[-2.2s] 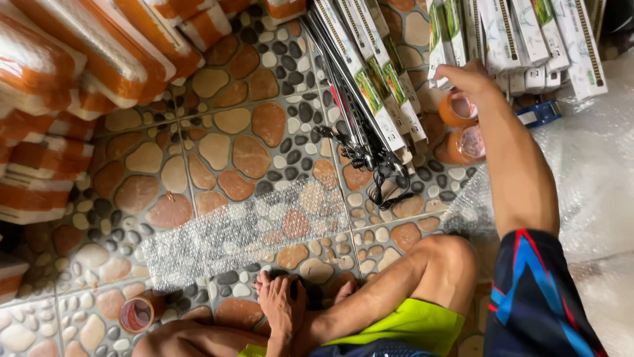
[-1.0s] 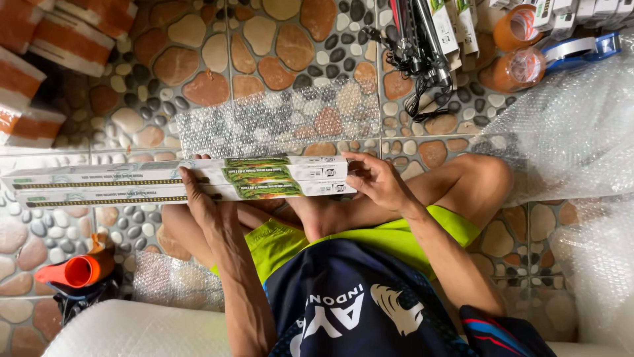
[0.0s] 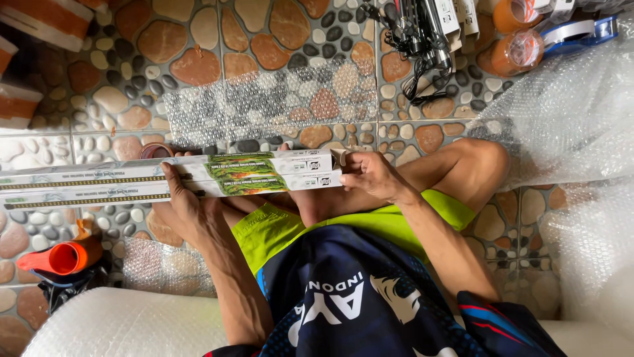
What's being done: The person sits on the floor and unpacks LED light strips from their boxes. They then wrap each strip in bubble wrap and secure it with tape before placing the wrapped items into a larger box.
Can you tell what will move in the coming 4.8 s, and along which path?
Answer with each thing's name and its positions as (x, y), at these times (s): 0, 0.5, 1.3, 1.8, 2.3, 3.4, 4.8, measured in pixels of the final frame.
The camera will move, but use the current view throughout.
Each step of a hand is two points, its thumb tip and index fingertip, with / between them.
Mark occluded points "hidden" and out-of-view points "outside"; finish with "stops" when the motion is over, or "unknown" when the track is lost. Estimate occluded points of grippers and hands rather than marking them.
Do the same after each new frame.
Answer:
pair of long white and green LED boxes: (166, 179) (177, 179) (190, 174) (180, 176) (200, 174) (123, 198) (134, 167)
left hand: (152, 164)/(164, 156) (153, 165)/(164, 157) (149, 160)/(159, 155) (157, 161)/(166, 154) (164, 160)/(172, 152) (174, 180)/(175, 155) (174, 147)/(182, 142)
right hand: (335, 181)/(335, 173) (339, 186)/(332, 174) (350, 171)/(332, 161) (340, 146)/(333, 146) (333, 139)/(312, 145) (301, 152)/(291, 141) (338, 134)/(343, 99)

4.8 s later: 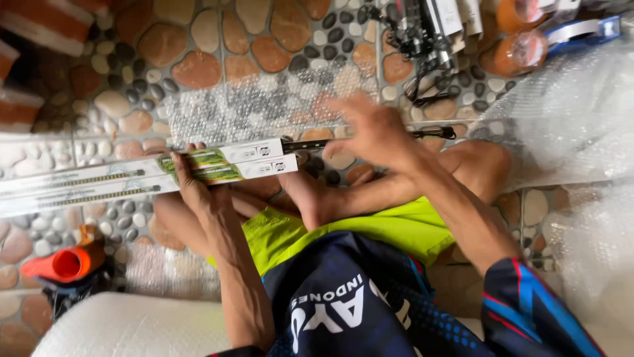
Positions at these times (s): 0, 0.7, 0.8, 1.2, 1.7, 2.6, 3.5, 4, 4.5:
pair of long white and green LED boxes: (134, 178) (148, 160) (159, 164) (163, 156) (156, 174) (120, 187) (137, 145) (181, 110) (453, 6)
black LED light strip with cord: (307, 145) outside outside outside outside outside hidden hidden hidden
black LED light strip with cord: hidden hidden hidden hidden hidden (287, 144) outside outside outside
left hand: (173, 158)/(181, 152) (182, 141)/(191, 138) (185, 142)/(195, 137) (183, 135)/(196, 128) (179, 143)/(191, 134) (175, 168)/(156, 151) (190, 151)/(161, 132) (257, 106)/(250, 130) (308, 130)/(292, 115)
right hand: (337, 143)/(341, 109) (425, 15)/outside (412, 18)/outside (348, 103)/(353, 101) (306, 151)/(307, 141) (587, 110)/(570, 106) (432, 37)/(445, 20) (321, 138)/(322, 86) (436, 96)/(476, 52)

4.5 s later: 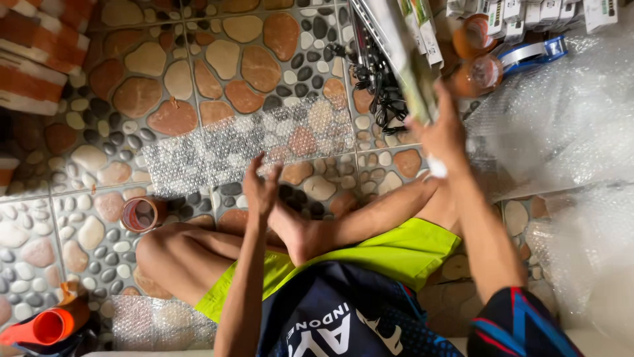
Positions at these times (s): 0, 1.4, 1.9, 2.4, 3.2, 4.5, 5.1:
pair of long white and green LED boxes: (398, 55) (383, 28) stops
black LED light strip with cord: (367, 22) (387, 34) (227, 74) (259, 176) (269, 167) (276, 164) (277, 165)
narrow bubble wrap sheet: (250, 146) (250, 146) (250, 146) (250, 146) (250, 146) (283, 146) (282, 142)
left hand: (284, 164)/(267, 150) (270, 168)/(255, 156) (251, 165)/(251, 136) (183, 210)/(181, 194) (171, 190)/(166, 184) (261, 174)/(256, 158) (258, 159)/(256, 159)
right hand: (403, 123)/(434, 82) (418, 100)/(427, 111) (299, 209)/(310, 183) (346, 155)/(351, 138) (339, 155)/(347, 143) (334, 164)/(330, 160) (337, 155)/(338, 155)

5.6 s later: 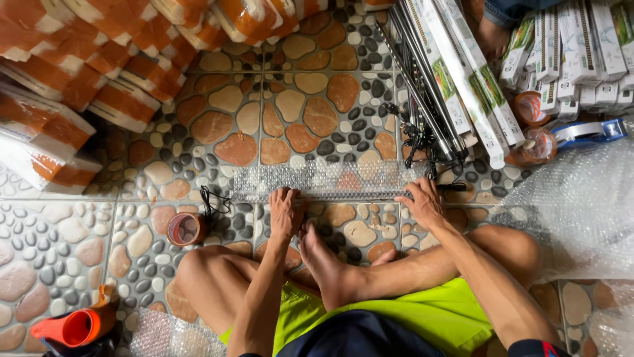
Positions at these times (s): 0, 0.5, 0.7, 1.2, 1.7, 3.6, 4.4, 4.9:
black LED light strip with cord: (332, 196) (326, 207) (322, 204) (324, 192) (314, 213) (307, 225) (292, 231) (306, 235)
narrow bubble wrap sheet: (332, 182) (326, 196) (323, 197) (324, 190) (314, 211) (321, 216) (295, 233) (304, 236)
blue tape dispenser: (588, 133) (588, 133) (588, 133) (588, 133) (588, 133) (601, 138) (394, 163) (365, 161)
left hand: (306, 201)/(297, 195) (307, 205)/(293, 207) (306, 198)/(292, 200) (320, 199)/(321, 187) (320, 227)/(313, 203) (313, 243)/(320, 230) (308, 225)/(306, 233) (321, 242)/(311, 253)
right hand: (396, 198)/(405, 191) (398, 200)/(413, 199) (397, 192)/(412, 187) (351, 201)/(356, 177) (378, 198)/(378, 187) (607, 165)/(633, 144) (400, 176)/(424, 163) (372, 181)/(382, 178)

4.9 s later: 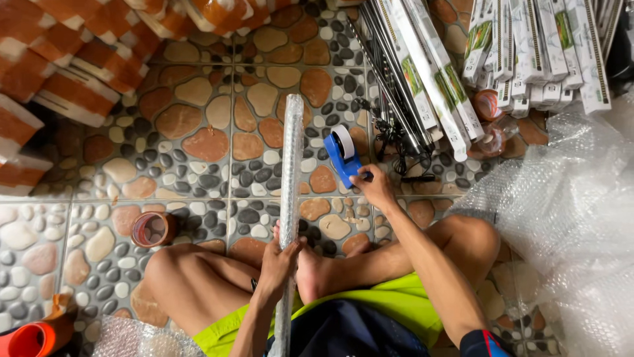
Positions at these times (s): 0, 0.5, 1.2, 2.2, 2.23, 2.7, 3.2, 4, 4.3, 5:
black LED light strip with cord: (287, 233) (274, 221) (307, 183) (294, 228) (294, 230) (307, 236) (278, 221) (303, 214) (292, 220) (220, 178)
narrow bubble wrap sheet: (287, 233) (274, 221) (307, 183) (294, 228) (294, 230) (307, 236) (278, 221) (303, 214) (292, 220) (220, 178)
blue tape dispenser: (344, 158) (341, 179) (341, 190) (336, 196) (336, 196) (336, 196) (331, 191) stops
left hand: (303, 239)/(293, 251) (291, 222)/(288, 229) (331, 181)/(309, 191) (316, 235)/(303, 241) (316, 235)/(303, 240) (323, 271)/(309, 271) (303, 231)/(294, 245) (328, 227)/(317, 237) (310, 230)/(304, 244) (259, 197)/(247, 186)
right hand: (350, 178)/(359, 175) (357, 200)/(360, 178) (351, 207)/(355, 194) (377, 211)/(376, 212) (375, 207)/(375, 207) (323, 181)/(338, 165) (356, 202)/(354, 194) (314, 217)/(319, 211) (297, 216)/(304, 190) (365, 213)/(368, 215)

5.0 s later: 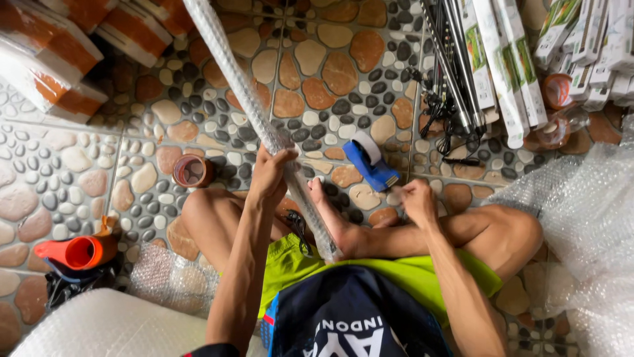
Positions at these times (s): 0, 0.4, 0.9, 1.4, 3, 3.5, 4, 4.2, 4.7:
black LED light strip with cord: (263, 129) (269, 115) (227, 119) (276, 140) (287, 141) (253, 111) (218, 113) (204, 113) (204, 113)
narrow bubble wrap sheet: (263, 129) (269, 115) (227, 119) (276, 140) (287, 141) (253, 111) (218, 113) (204, 113) (204, 113)
blue tape dispenser: (371, 163) (371, 163) (371, 163) (371, 163) (371, 163) (371, 163) (371, 163) (371, 163) (320, 135)
clear bubble wrap sheet: (570, 203) (570, 203) (570, 203) (570, 203) (570, 203) (570, 203) (570, 203) (594, 191) (586, 188)
left hand: (298, 154)/(287, 141) (308, 148)/(296, 141) (270, 131)/(259, 137) (299, 138)/(294, 151) (282, 121)/(292, 146) (263, 130)/(244, 125) unknown
right hand: (399, 188)/(401, 191) (321, 208)/(328, 206) (341, 197)/(346, 196) (304, 224)/(305, 190) (349, 237)/(343, 230) (387, 190)/(389, 182) (511, 197)/(510, 207) (535, 178)/(511, 201) (580, 200)/(590, 205)

